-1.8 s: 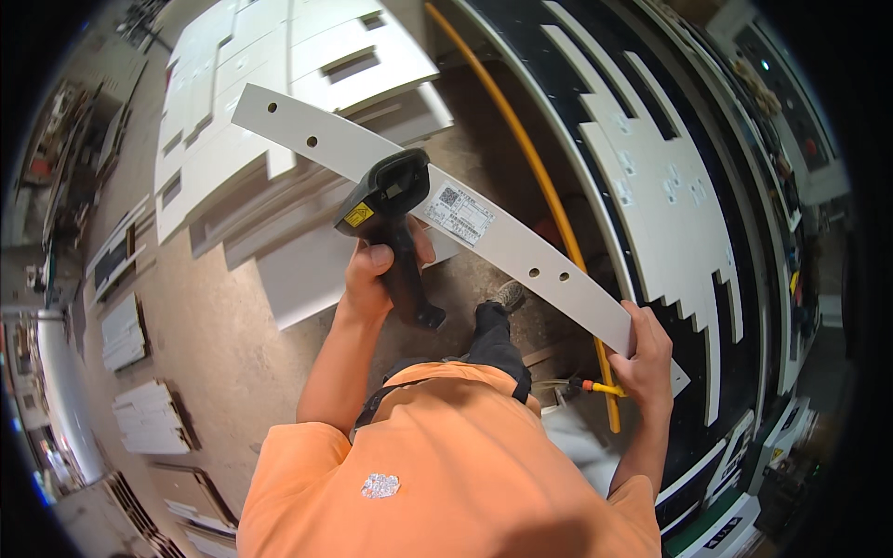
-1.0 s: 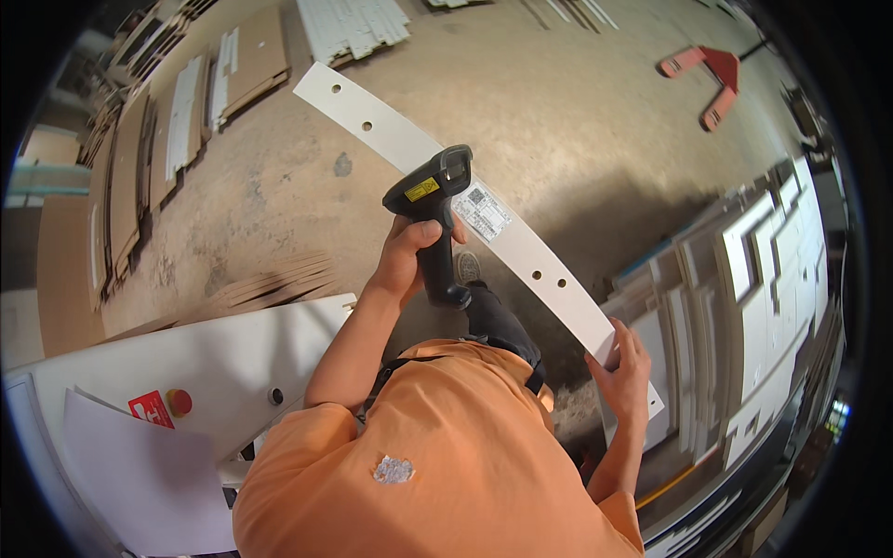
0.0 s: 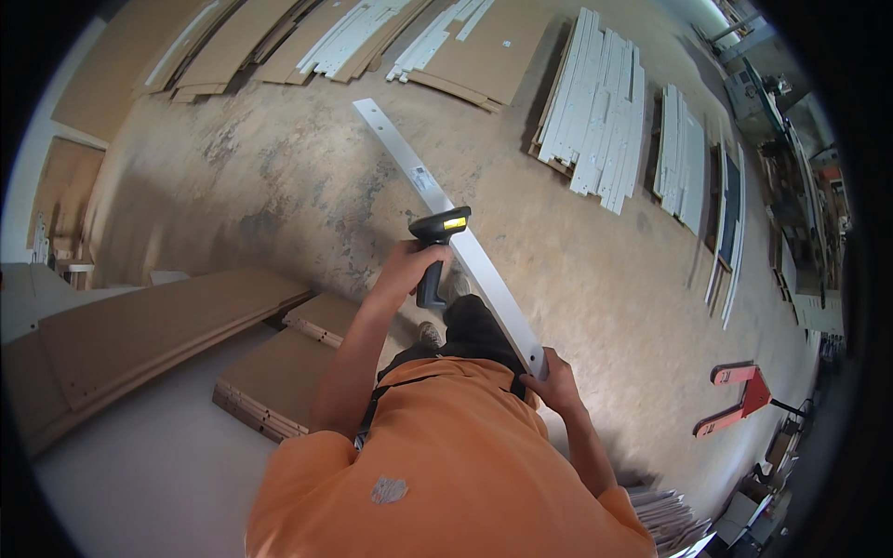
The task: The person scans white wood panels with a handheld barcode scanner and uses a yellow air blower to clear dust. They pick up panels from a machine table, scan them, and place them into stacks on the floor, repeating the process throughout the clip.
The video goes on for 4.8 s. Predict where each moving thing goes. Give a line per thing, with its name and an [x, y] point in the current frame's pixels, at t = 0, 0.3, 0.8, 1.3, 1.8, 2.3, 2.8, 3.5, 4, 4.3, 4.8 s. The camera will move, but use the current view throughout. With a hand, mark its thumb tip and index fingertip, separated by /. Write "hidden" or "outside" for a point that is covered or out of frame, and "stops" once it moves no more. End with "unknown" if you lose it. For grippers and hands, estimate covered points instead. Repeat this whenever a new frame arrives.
black handheld barcode scanner: [438, 244] [352, 197] [308, 129] [321, 24] [329, 41] [341, 66] [341, 77] [398, 58] [478, 319] [493, 397] [543, 540]
white strip panel with drilled holes: [459, 237] [491, 196] [468, 95] [449, 52] [452, 45] [447, 60] [443, 58] [443, 58] [443, 58] hidden hidden
left hand: [439, 248]/[439, 258] [358, 196]/[359, 208] [314, 122]/[313, 135] [326, 22]/[323, 34] [336, 40]/[331, 47] [352, 64]/[345, 72] [349, 73]/[339, 84] [391, 67]/[392, 69] [460, 323]/[458, 314] [479, 407]/[471, 399] [535, 543]/[532, 534]
right hand: [524, 378]/[539, 353] [510, 270]/[527, 264] [466, 135]/[484, 141] [429, 81]/[448, 87] [424, 84]/[441, 87] [416, 102]/[427, 102] [435, 127]/[444, 130] [374, 158]/[399, 153] [467, 354]/[478, 385] [469, 471]/[474, 479] outside

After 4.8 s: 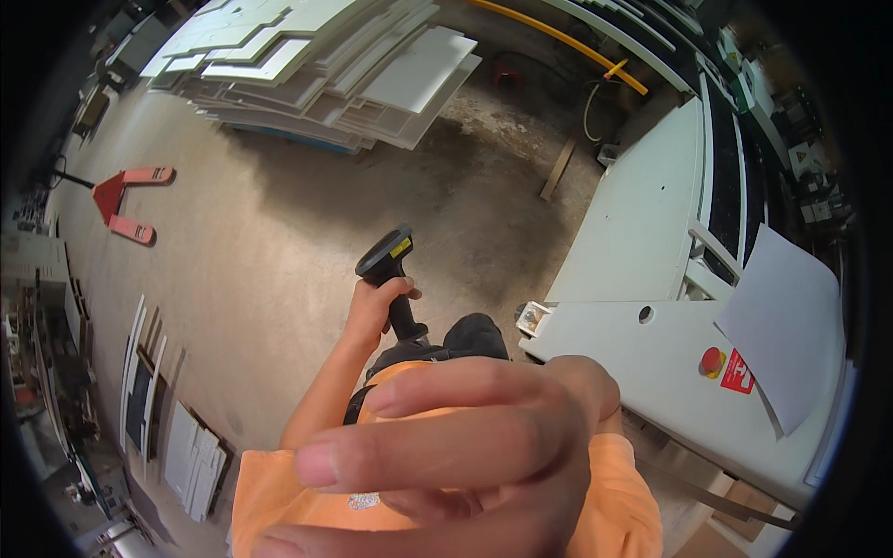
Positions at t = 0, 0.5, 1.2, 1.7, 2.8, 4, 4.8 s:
black handheld barcode scanner: [391, 272] [416, 132] [394, 34] [412, 16] outside outside outside
plain white strip panel: hidden outside outside outside outside outside [534, 1]
left hand: [406, 282]/[407, 283] [431, 133]/[431, 142] [405, 32]/[412, 41] [425, 13]/[421, 20] outside outside outside
right hand: [330, 514]/outside outside [386, 7]/outside [496, 9]/[498, 2] [545, 3]/outside [549, 3]/outside [548, 5]/outside

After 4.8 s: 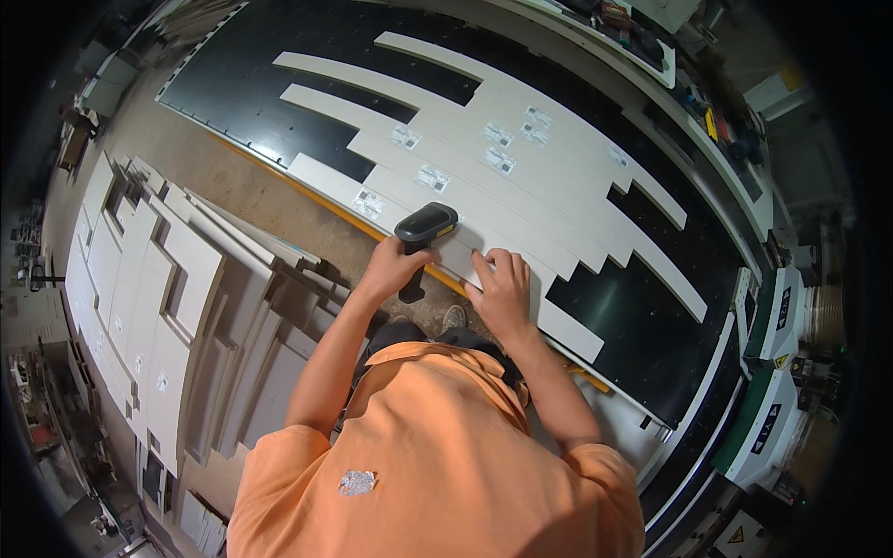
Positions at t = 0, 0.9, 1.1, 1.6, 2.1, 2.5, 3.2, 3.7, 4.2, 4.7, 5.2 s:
black handheld barcode scanner: [421, 237] [491, 292] [488, 297] [499, 303] [503, 311] [507, 321] [511, 322] hidden hidden hidden hidden
plain white strip panel: [449, 254] [420, 232] stops
left hand: [431, 255]/[427, 253] [457, 298]/[447, 294] [458, 306]/[448, 304] [470, 308]/[460, 309] [466, 303]/[464, 307] [466, 301]/[465, 317] [464, 307]/[468, 327] [466, 306]/[461, 323] [465, 305]/[456, 319] stops
right hand: [470, 283]/[478, 255] [371, 358]/[365, 357] [373, 364]/[363, 361] [378, 367]/[367, 362] [370, 375]/[360, 364] [364, 380]/[352, 360] [369, 384]/[355, 360] [376, 386]/[364, 352] [372, 385]/[367, 357] [380, 375]/[360, 369] [380, 376]/[368, 368]

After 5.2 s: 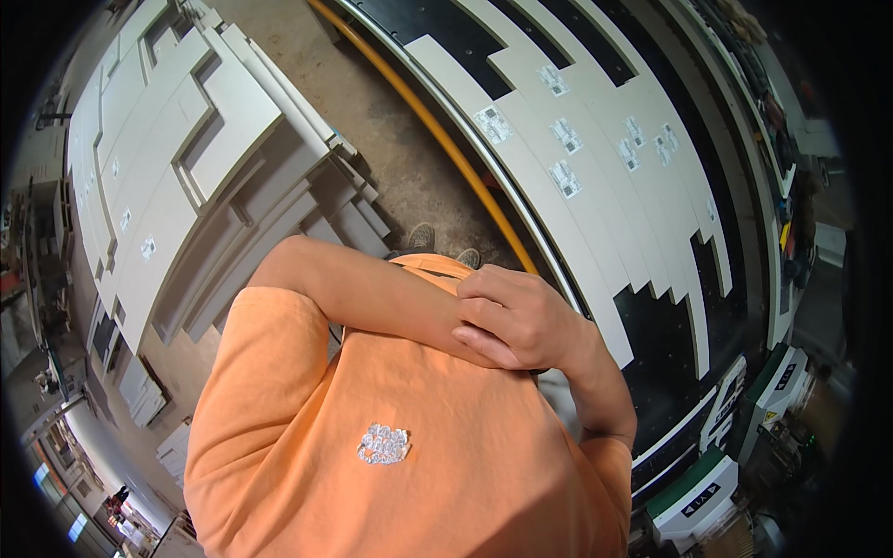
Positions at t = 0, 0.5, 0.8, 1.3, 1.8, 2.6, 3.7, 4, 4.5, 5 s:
black handheld barcode scanner: hidden hidden hidden hidden hidden [511, 339] [692, 143] [685, 159] [682, 158] [679, 142]
yellow air blower gun: hidden hidden hidden hidden hidden [608, 362] [585, 456] [559, 387] [618, 354] [571, 410]
left hand: [530, 277]/[520, 279] [530, 278]/[522, 276] [530, 279]/[523, 274] [529, 282]/[524, 274] [529, 286]/[527, 276] [498, 326]/[507, 311] [699, 157]/[681, 151] [695, 169]/[685, 166] [689, 165]/[677, 162] [685, 150]/[675, 145]
right hand: [464, 327]/[462, 317] [464, 328]/[461, 318] [461, 328]/[462, 315] [458, 331]/[463, 321] [454, 332]/[457, 318] [533, 321]/[542, 325] [576, 464]/[575, 448] [550, 407]/[537, 395] [605, 357]/[595, 358] [566, 402]/[550, 394]

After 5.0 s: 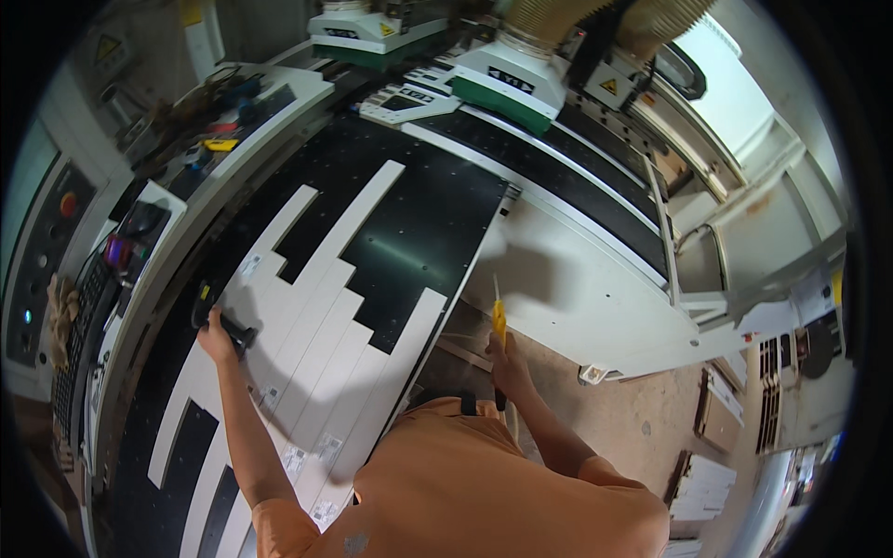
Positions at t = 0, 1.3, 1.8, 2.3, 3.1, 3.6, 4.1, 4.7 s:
black handheld barcode scanner: [212, 311] [201, 324] [198, 333] [209, 335] [219, 333] [215, 334] [248, 399] [268, 445]
yellow air blower gun: [498, 324] [486, 233] [484, 259] hidden hidden hidden hidden hidden
long white strip panel with drilled holes: hidden [322, 106] [322, 106] [322, 106] [188, 245] [196, 255] [297, 325] [315, 395]
left hand: [215, 306]/[216, 310] [200, 316]/[205, 315] [197, 323]/[203, 325] [210, 326]/[219, 333] [219, 322]/[230, 332] [218, 324]/[228, 331] [240, 392]/[254, 388] [265, 440]/[268, 439]
right hand: [494, 337]/[492, 345] [484, 237]/[481, 244] [470, 260]/[471, 264] [493, 207]/[496, 205] [226, 240]/[214, 222] [222, 256]/[212, 234] [325, 303]/[308, 281] [233, 305]/[215, 286]

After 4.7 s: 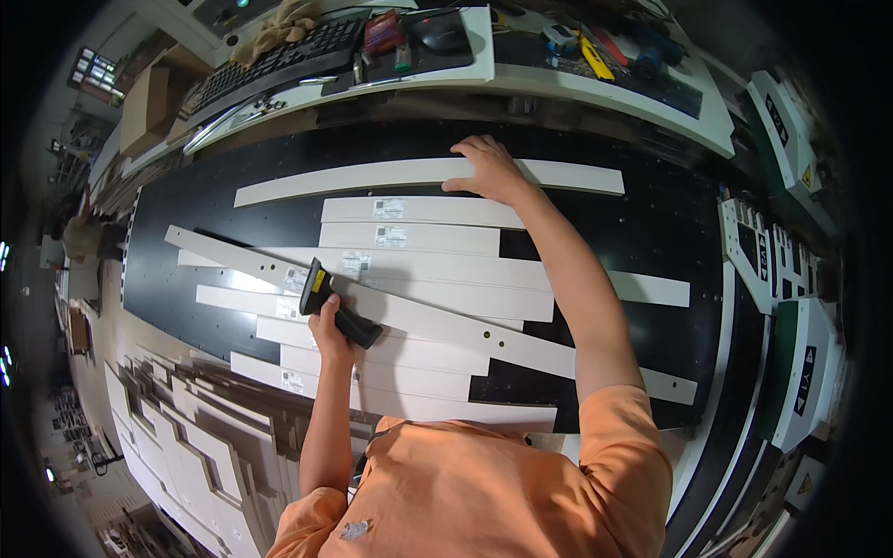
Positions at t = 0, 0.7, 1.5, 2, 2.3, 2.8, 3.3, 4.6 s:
black handheld barcode scanner: [329, 301] [317, 299] [313, 300] [329, 295] [327, 341] outside outside outside
long white strip panel with drilled holes: [412, 317] [412, 317] [412, 317] [412, 317] [412, 317] [302, 433] [328, 553] outside
white strip panel with off-center label: [426, 170] [539, 128] [587, 127] [576, 117] hidden hidden hidden hidden
left hand: [331, 297]/[336, 296] [320, 294]/[331, 295] [314, 294]/[327, 294] [337, 293]/[345, 295] [334, 347]/[339, 333] outside/[312, 557] outside outside
right hand: [448, 186]/[456, 151] [576, 158]/[599, 150] [618, 155]/[628, 151] [634, 155]/[641, 149] [594, 236]/[597, 194] [418, 549]/[377, 535] outside outside

